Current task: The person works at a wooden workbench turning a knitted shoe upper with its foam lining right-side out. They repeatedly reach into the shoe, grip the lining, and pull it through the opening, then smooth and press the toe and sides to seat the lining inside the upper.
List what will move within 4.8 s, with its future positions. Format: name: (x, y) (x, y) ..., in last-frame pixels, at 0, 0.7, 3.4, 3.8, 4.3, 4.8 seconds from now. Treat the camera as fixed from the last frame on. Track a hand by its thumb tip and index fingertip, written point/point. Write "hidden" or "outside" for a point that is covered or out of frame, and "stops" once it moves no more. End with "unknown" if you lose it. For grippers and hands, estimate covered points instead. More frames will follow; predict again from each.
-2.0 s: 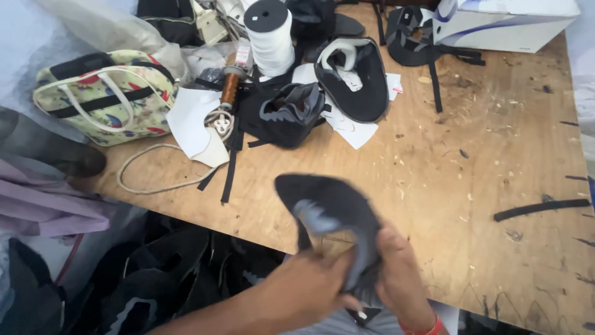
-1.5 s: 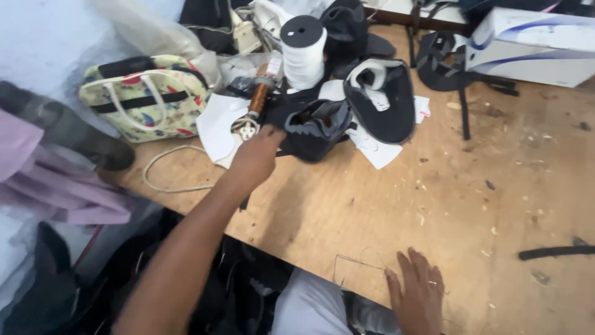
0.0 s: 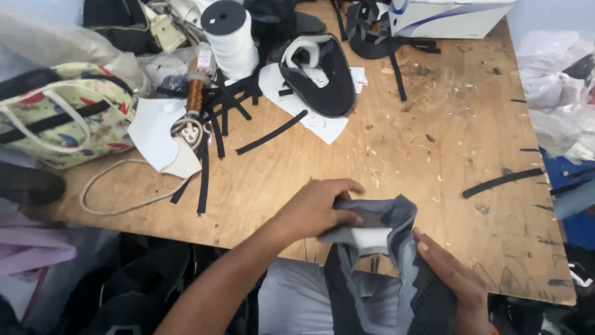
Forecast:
black knitted shoe upper with grey trim: (386, 270) (388, 269) (389, 274) (409, 273) (402, 271) (432, 289)
left hand: (358, 222)/(358, 181) (323, 168)/(321, 151) (337, 234)/(339, 223) (352, 234)/(351, 207) (365, 206)/(361, 199) (371, 264)/(386, 255)
right hand: (427, 272)/(424, 245) (440, 279)/(431, 244) unknown

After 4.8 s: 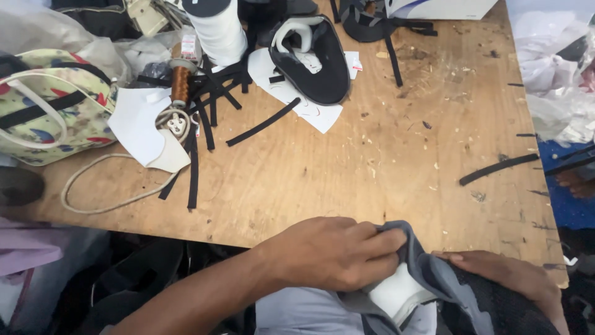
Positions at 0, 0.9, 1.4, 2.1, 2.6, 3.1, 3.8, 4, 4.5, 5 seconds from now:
black knitted shoe upper with grey trim: (432, 288) (405, 251) (339, 184) (351, 167) (359, 166) (361, 166) (355, 160) (358, 147) (361, 173) (360, 189)
left hand: (371, 265)/(387, 256) (332, 184)/(341, 158) (338, 216)/(346, 191) (337, 197)/(342, 180) (338, 198)/(338, 187) (340, 200)/(339, 189) (362, 199)/(353, 186) (360, 192)/(351, 170) (364, 198)/(359, 177) (366, 203)/(365, 176)
right hand: (483, 288)/(454, 259) (456, 245)/(448, 213) (379, 198)/(373, 186) (364, 192)/(360, 178) (367, 185)/(366, 176) (361, 183)/(365, 172) (354, 184)/(354, 182) (352, 160)/(348, 136) (358, 190)/(355, 187) (367, 204)/(361, 183)

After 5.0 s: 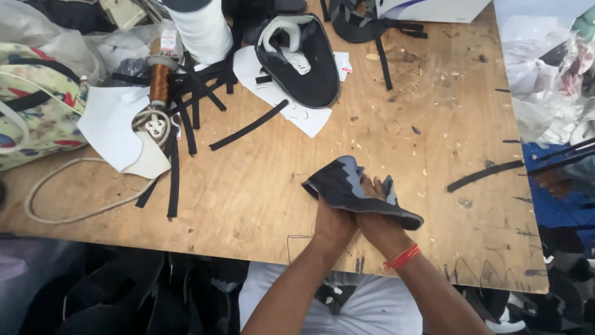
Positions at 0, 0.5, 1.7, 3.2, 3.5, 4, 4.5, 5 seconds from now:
black knitted shoe upper with grey trim: (355, 191) (363, 191) (349, 189) (352, 192) (348, 190) (294, 189) (303, 193) (319, 193)
left hand: (360, 205)/(361, 177) (366, 217)/(362, 192) (333, 215)/(343, 194) (326, 235)/(333, 224) (353, 253)/(352, 254) (298, 198)/(302, 189) (309, 205)/(320, 180) (326, 194)/(334, 179)
right hand: (361, 205)/(356, 185) (358, 210)/(357, 197) (356, 215)/(351, 187) (363, 205)/(357, 194) (316, 222)/(316, 198) (321, 200)/(322, 194) (332, 211)/(330, 200) (345, 214)/(344, 205)

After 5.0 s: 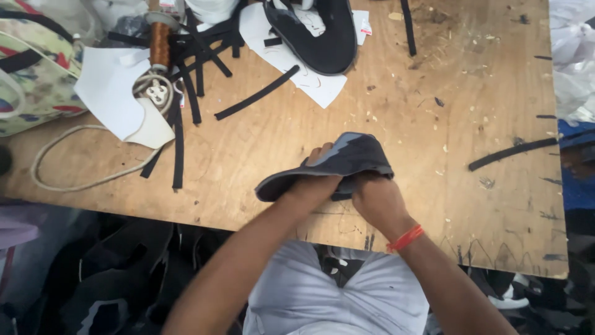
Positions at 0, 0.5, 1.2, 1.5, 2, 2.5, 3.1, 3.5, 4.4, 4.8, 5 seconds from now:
black knitted shoe upper with grey trim: (333, 167) (329, 158) (330, 182) (326, 182) (330, 183) (327, 174) (320, 147) (356, 166) (363, 162) (361, 166) (359, 159)
left hand: (340, 167)/(349, 152) (341, 153)/(348, 138) (334, 189)/(335, 163) (325, 194)/(329, 165) (327, 205)/(331, 178) (330, 222)/(335, 200) (339, 184)/(308, 146) (329, 179)/(327, 162) (329, 181)/(334, 163) stops
right hand: (358, 189)/(358, 180) (360, 180)/(355, 165) (349, 215)/(349, 200) (329, 230)/(339, 199) (333, 200)/(331, 190) (329, 204)/(315, 184) (343, 193)/(340, 191) (349, 175)/(334, 152) (349, 164)/(347, 150) (354, 165)/(348, 153) (355, 161)/(349, 149)

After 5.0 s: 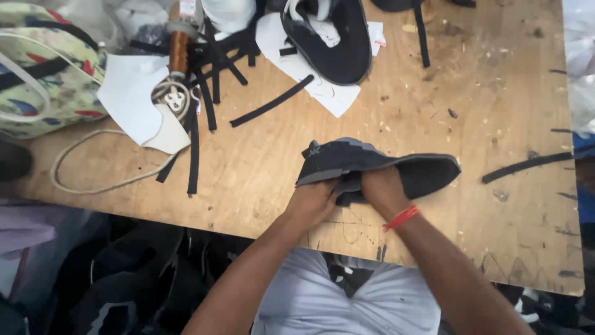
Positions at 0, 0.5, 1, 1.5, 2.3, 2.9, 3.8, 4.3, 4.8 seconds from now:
black knitted shoe upper with grey trim: (370, 169) (369, 178) (365, 183) (363, 184) (353, 183) (351, 150) hidden hidden hidden
black knitted shoe upper with white foam lining: (327, 36) (327, 36) (327, 36) (327, 36) (327, 36) (327, 36) (327, 36) outside (338, 39)
left hand: (337, 192)/(343, 175) (346, 213)/(342, 182) (360, 227)/(354, 185) (358, 247)/(351, 212) (307, 192)/(316, 155) (308, 201)/(295, 166) (301, 151)/(293, 119) (342, 28)/outside (293, 96)/(291, 69)
right hand: (366, 171)/(359, 159) (373, 193)/(363, 178) (372, 222)/(351, 210) (343, 207)/(338, 195) (332, 216)/(320, 200) (344, 199)/(344, 180) (347, 224)/(350, 219) unknown

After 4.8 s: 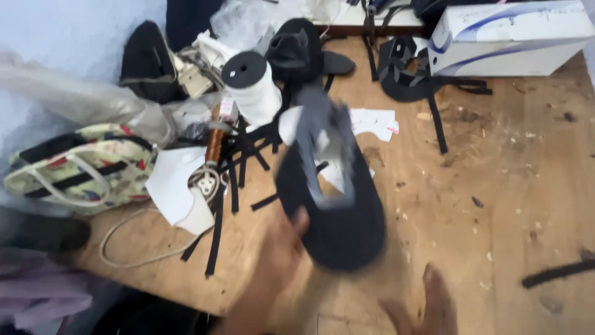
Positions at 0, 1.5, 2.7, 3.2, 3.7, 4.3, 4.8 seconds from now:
black knitted shoe upper with white foam lining: (330, 191) outside hidden hidden outside (342, 272) (390, 250)
left hand: (303, 215)/(302, 185) outside (302, 307)/(307, 266) outside/(324, 313) (326, 327)/(340, 300) (363, 299)/(365, 265) (375, 280)/(382, 257)
right hand: (406, 333)/(404, 313) outside unknown

